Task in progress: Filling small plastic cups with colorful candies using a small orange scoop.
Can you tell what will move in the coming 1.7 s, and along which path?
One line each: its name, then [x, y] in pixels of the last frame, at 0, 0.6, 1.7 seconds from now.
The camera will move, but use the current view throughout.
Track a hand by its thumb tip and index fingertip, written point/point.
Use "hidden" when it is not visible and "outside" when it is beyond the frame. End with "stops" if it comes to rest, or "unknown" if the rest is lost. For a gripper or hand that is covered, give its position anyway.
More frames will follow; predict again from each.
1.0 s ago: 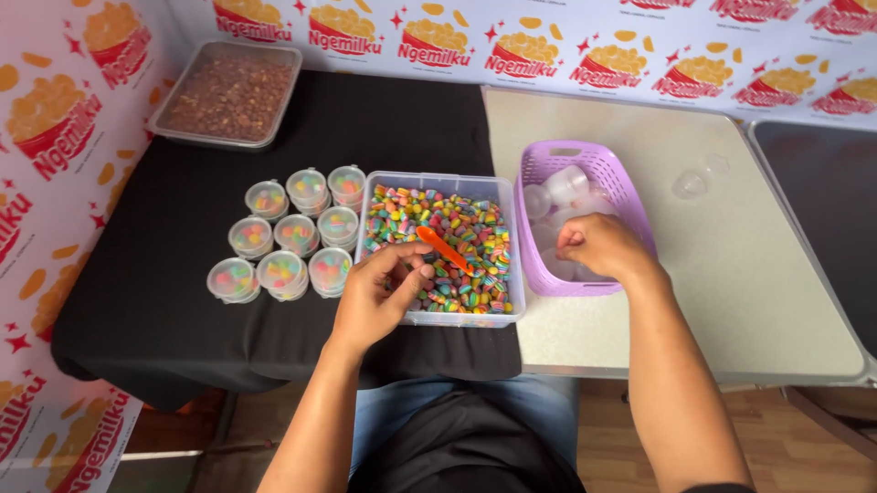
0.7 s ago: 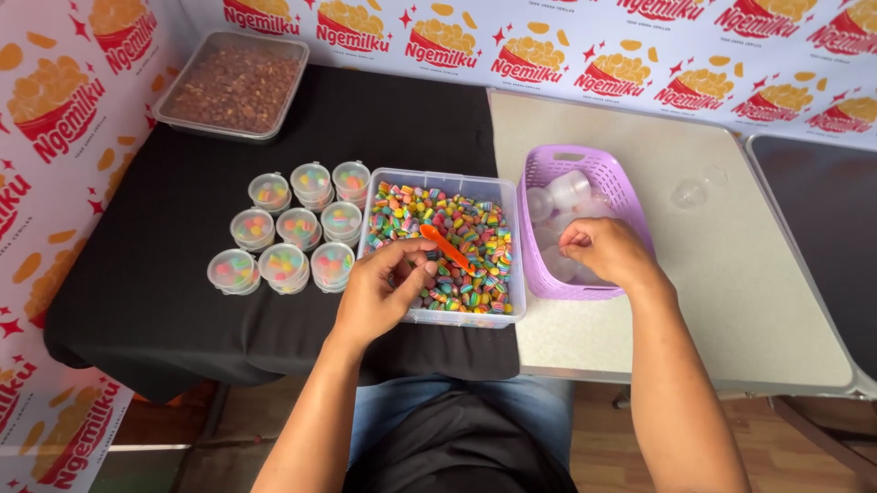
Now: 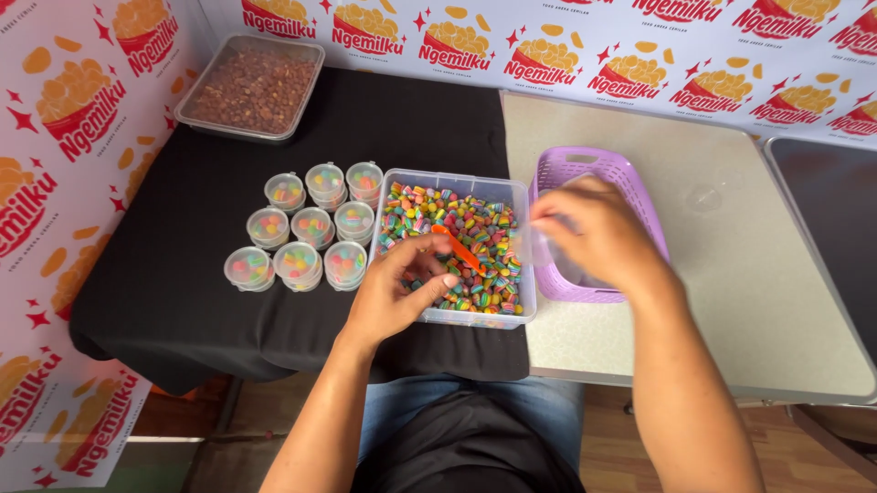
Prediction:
small clear plastic cup with hinged lid: [534, 246] [406, 228] [395, 231]
small orange scoop: [459, 249] [459, 249] [472, 192]
left hand: [455, 281]/[450, 245] [419, 251]/[395, 206] [402, 249]/[377, 205]
right hand: [542, 224]/[536, 217] [461, 226]/[456, 217] [481, 187]/[478, 185]

